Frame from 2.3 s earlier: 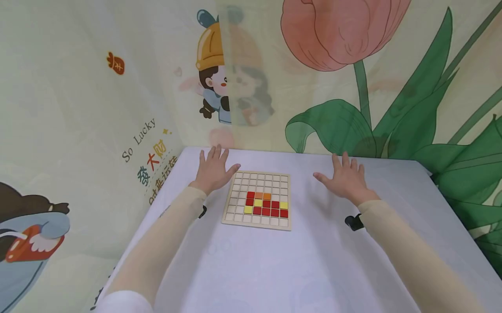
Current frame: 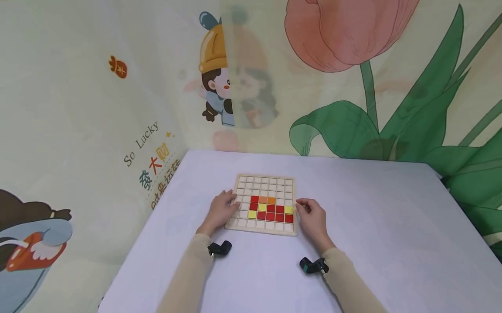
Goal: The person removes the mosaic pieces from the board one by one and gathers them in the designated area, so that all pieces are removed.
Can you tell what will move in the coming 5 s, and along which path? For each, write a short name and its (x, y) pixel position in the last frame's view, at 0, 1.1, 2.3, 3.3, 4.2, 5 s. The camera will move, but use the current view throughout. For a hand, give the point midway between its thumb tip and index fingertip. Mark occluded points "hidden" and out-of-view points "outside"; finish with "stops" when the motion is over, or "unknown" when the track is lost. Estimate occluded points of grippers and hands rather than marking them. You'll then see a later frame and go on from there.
yellow square mosaic tile: (289, 210) (289, 210) (288, 211) (288, 211) (297, 206) (311, 199)
right hand: (297, 204) (291, 213) (290, 213) (289, 213) (300, 205) (314, 197)

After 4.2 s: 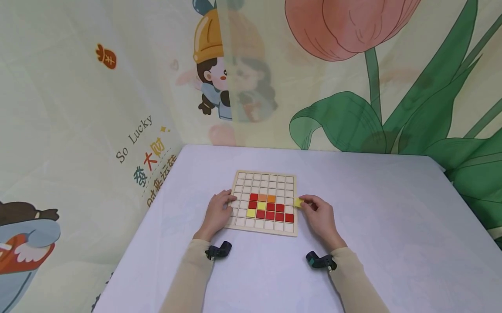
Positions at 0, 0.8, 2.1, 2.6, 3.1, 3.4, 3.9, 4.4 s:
yellow square mosaic tile: (298, 203) (312, 195) (310, 188) stops
right hand: (301, 201) (315, 193) (312, 186) (312, 186) (315, 185) (316, 189) (315, 196) (308, 202)

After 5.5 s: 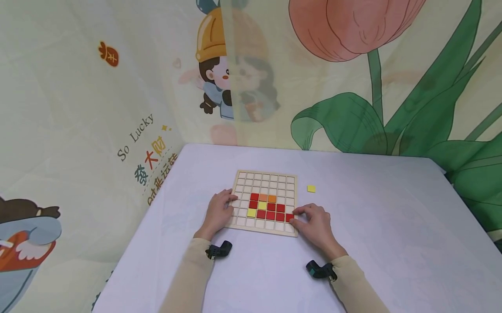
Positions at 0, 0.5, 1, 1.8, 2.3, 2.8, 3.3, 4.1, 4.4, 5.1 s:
red square mosaic tile: (289, 217) (290, 218) (290, 217) (290, 217) (291, 216) (300, 210) (310, 206) (324, 196) (325, 193) (325, 190)
right hand: (292, 217) (290, 219) (291, 220) (288, 219) (289, 218) (298, 211) (310, 206) (325, 195) (326, 192) (326, 188)

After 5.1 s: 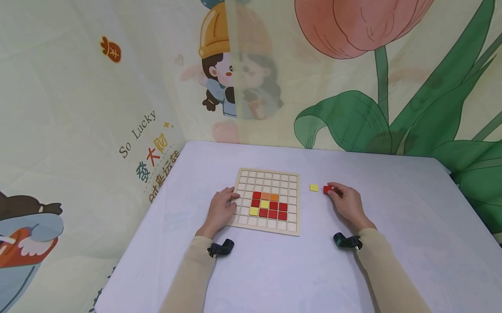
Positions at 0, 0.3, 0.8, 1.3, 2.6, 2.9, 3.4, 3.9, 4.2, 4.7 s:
right hand: (329, 188) (328, 187) (327, 188) (328, 190) (312, 200) (307, 203) (298, 205) (289, 215) (283, 221) (283, 222)

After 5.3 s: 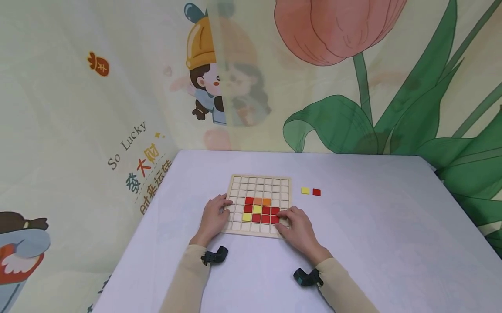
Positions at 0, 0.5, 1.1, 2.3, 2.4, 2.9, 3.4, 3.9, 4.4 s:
red square mosaic tile: (275, 220) (275, 220) (275, 220) (284, 214) (287, 213) (298, 208) (310, 202) (319, 199) (326, 197)
right hand: (275, 221) (273, 221) (274, 221) (282, 215) (285, 213) (296, 209) (309, 203) (319, 199) (326, 197)

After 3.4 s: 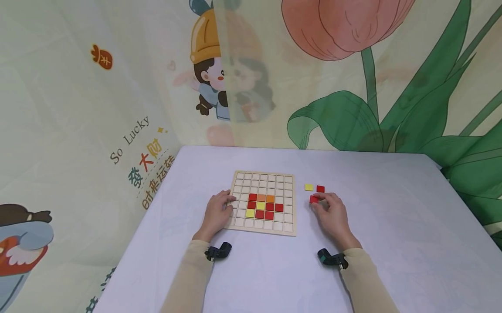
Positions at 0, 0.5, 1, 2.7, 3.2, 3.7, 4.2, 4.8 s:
red square mosaic tile: (314, 200) (323, 196) (331, 195) (332, 190) stops
right hand: (313, 200) (323, 196) (331, 195) (333, 190) (333, 190) (319, 189) (303, 197) (286, 207)

